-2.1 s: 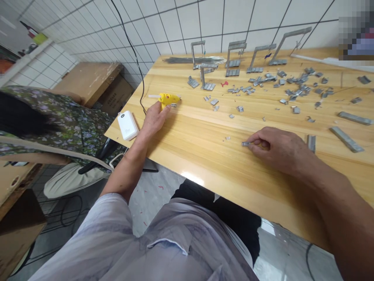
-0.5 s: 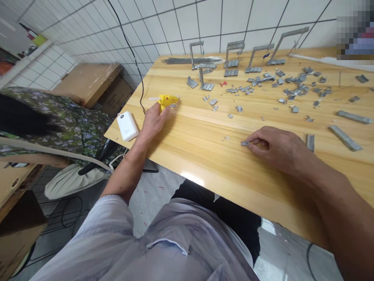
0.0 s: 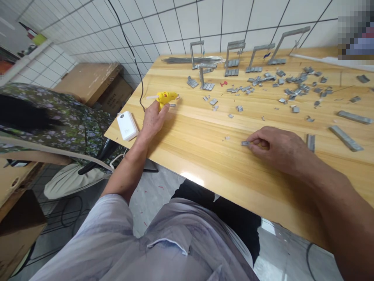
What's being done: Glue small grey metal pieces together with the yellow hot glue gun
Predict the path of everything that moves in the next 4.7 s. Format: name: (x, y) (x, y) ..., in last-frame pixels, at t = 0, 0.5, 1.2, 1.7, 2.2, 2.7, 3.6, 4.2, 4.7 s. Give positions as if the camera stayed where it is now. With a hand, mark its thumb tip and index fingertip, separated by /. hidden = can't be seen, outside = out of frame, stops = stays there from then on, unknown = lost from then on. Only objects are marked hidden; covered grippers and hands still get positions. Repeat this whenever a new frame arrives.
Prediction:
yellow hot glue gun: (165, 98) (164, 99) (165, 99) (164, 99) (165, 99) (164, 99) (165, 98) (164, 94) (175, 99)
left hand: (168, 103)/(162, 111) (166, 103)/(162, 112) (167, 105)/(162, 113) (166, 104)/(163, 113) (168, 104)/(163, 113) (167, 104)/(162, 113) (166, 103)/(162, 112) (170, 99)/(165, 106) (178, 104)/(174, 107)

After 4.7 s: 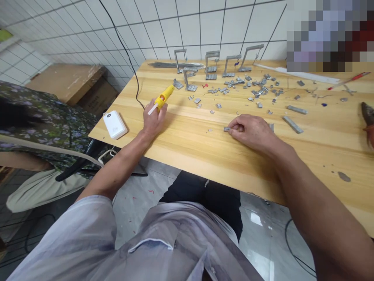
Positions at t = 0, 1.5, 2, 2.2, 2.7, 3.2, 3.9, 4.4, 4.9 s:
yellow hot glue gun: (163, 98) (198, 110) (197, 110) (198, 111) (199, 112) (203, 122) (207, 127) stops
left hand: (166, 102)/(162, 105) (197, 115)/(196, 118) (196, 116)/(196, 116) (196, 116)/(196, 117) (197, 118)/(195, 120) (200, 125)/(196, 129) (205, 131)/(201, 134) stops
right hand: (233, 131)/(229, 131) (237, 131)/(233, 127) (234, 128)/(236, 127) (236, 127)/(235, 125) (235, 127)/(233, 127) (232, 129)/(228, 128) stops

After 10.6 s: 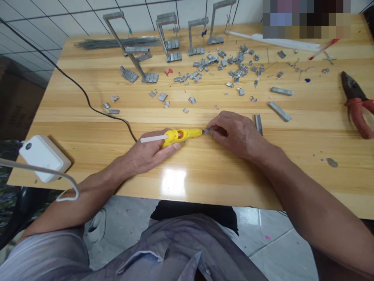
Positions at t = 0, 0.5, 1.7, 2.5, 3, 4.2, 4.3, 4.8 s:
yellow hot glue gun: (178, 136) (178, 134) (178, 133) (177, 125) (180, 125) (176, 124) stops
left hand: (180, 144)/(176, 145) (181, 143)/(173, 149) (180, 143)/(163, 152) (180, 135)/(163, 151) (183, 136)/(167, 149) stops

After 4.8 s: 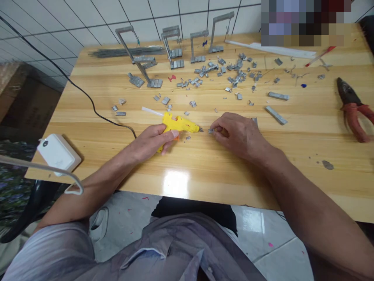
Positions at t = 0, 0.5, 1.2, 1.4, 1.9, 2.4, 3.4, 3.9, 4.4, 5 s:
left hand: (183, 134)/(166, 148) (181, 134)/(167, 146) (176, 130)/(164, 143) (177, 134)/(165, 149) (177, 136)/(162, 152) (177, 135)/(162, 147) (175, 135)/(162, 144) (176, 135)/(166, 142) (177, 134)/(168, 142) (178, 136)/(167, 144)

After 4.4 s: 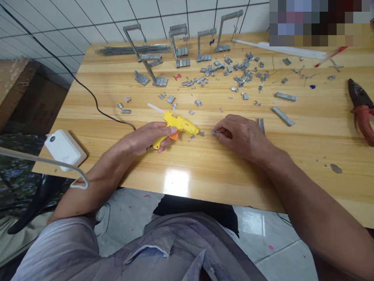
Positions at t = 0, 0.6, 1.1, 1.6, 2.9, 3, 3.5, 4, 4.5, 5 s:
left hand: (182, 133)/(172, 140) (184, 135)/(172, 142) (184, 134)/(172, 141) (182, 133)/(170, 140) (181, 130)/(168, 145) stops

